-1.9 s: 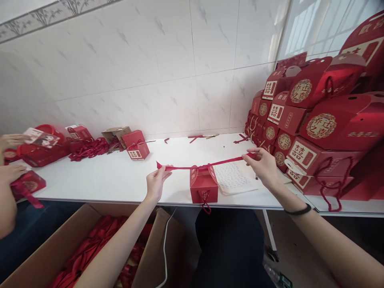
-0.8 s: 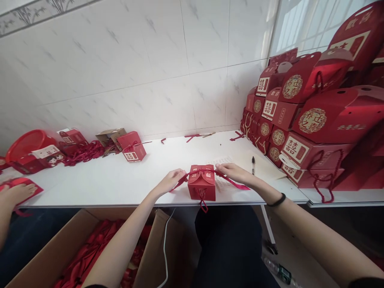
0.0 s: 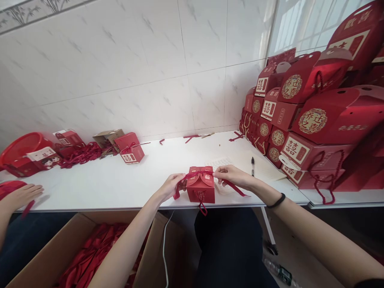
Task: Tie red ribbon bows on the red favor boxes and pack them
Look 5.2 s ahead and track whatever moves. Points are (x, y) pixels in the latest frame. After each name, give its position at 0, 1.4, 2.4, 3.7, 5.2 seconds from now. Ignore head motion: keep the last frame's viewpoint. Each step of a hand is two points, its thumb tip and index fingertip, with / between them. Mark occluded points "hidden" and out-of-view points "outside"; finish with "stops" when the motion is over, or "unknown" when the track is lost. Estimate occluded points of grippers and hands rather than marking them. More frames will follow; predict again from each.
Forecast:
left hand: (187, 174)/(181, 183) (184, 171)/(178, 179) (187, 175)/(180, 180) (205, 173)/(203, 174) (193, 167)/(196, 171)
right hand: (211, 174)/(217, 179) (210, 168)/(215, 175) (214, 178)/(224, 180) (205, 163)/(211, 171) (200, 172)/(198, 166)

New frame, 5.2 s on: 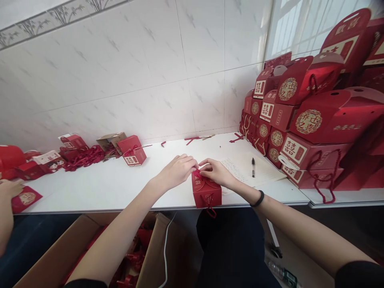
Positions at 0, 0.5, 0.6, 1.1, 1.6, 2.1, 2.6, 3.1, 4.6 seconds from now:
red satin ribbon: (197, 171) (199, 171) (199, 171) (200, 171) (203, 172) (204, 173) (202, 172) (203, 175) (204, 177)
left hand: (194, 168)/(197, 172) (198, 167)/(199, 168) (198, 170)/(200, 172) (200, 171)/(204, 175) (201, 169)/(207, 174) (202, 169)/(204, 177) (199, 169)/(204, 171) (192, 174)/(196, 178) (192, 184)/(190, 188)
right hand: (201, 173)/(199, 167) (201, 173)/(202, 166) (201, 171)/(202, 166) (203, 171)/(202, 171) (206, 170)/(206, 171) (207, 171)/(206, 171) (208, 172)/(205, 175) (216, 174)/(214, 177) (214, 176)/(221, 181)

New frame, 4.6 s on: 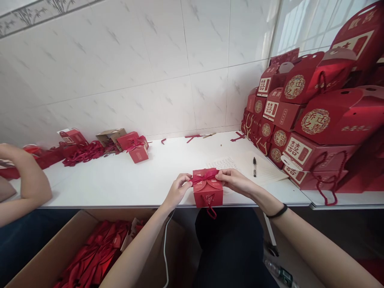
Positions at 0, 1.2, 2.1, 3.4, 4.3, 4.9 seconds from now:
small red favor box with cord handle: (208, 189) (208, 190) (209, 189) (208, 189) (206, 193) (207, 198)
red satin ribbon: (204, 176) (205, 178) (205, 176) (206, 176) (205, 182) (206, 191)
left hand: (192, 182)/(190, 186) (197, 180)/(206, 173) (197, 177)/(191, 186) (200, 167)/(201, 171) (206, 156)/(205, 162) (207, 156)/(206, 159)
right hand: (215, 175)/(221, 180) (213, 159)/(224, 172) (214, 172)/(219, 181) (215, 162)/(217, 169) (206, 161)/(208, 166) (217, 190)/(194, 173)

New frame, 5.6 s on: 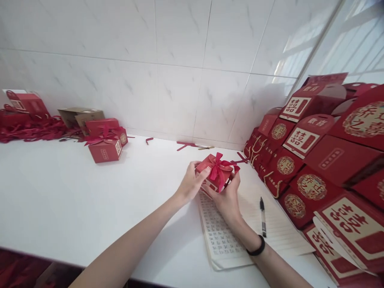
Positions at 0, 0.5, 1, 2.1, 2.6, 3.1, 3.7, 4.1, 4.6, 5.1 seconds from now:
small red favor box with cord handle: (214, 174) (199, 182) (200, 178) (202, 180) stops
red satin ribbon: (217, 165) (199, 176) (201, 174) (204, 177) (203, 177) (205, 179) (204, 178) stops
left hand: (205, 168)/(201, 164) (188, 163)/(193, 166) (197, 178)/(197, 160) (196, 169)/(197, 163) (194, 170)/(193, 162) (197, 173)/(197, 167) (194, 175)/(192, 179) (193, 170)/(190, 179) (196, 172)/(192, 178) (192, 171)/(191, 179)

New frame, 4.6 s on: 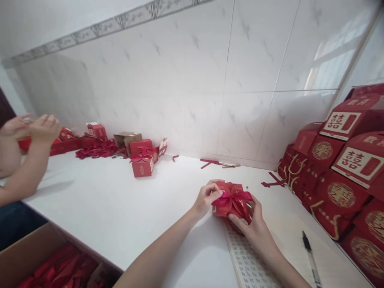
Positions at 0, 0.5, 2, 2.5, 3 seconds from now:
small red favor box with cord handle: (232, 202) (228, 200) (220, 195) stops
red satin ribbon: (232, 198) (228, 196) (220, 182) stops
open red favor box with gold emblem: outside outside hidden (150, 222) (85, 175)

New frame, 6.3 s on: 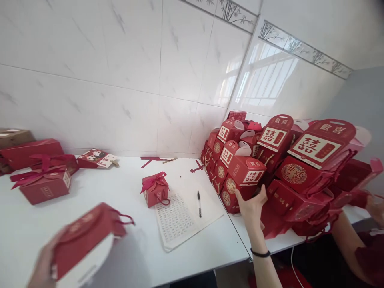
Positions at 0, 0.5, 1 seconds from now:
open red favor box with double-happiness label: (247, 176) (250, 177) (173, 230)
right hand: (235, 189)/(262, 185) (231, 192)/(259, 186) outside/(186, 242)

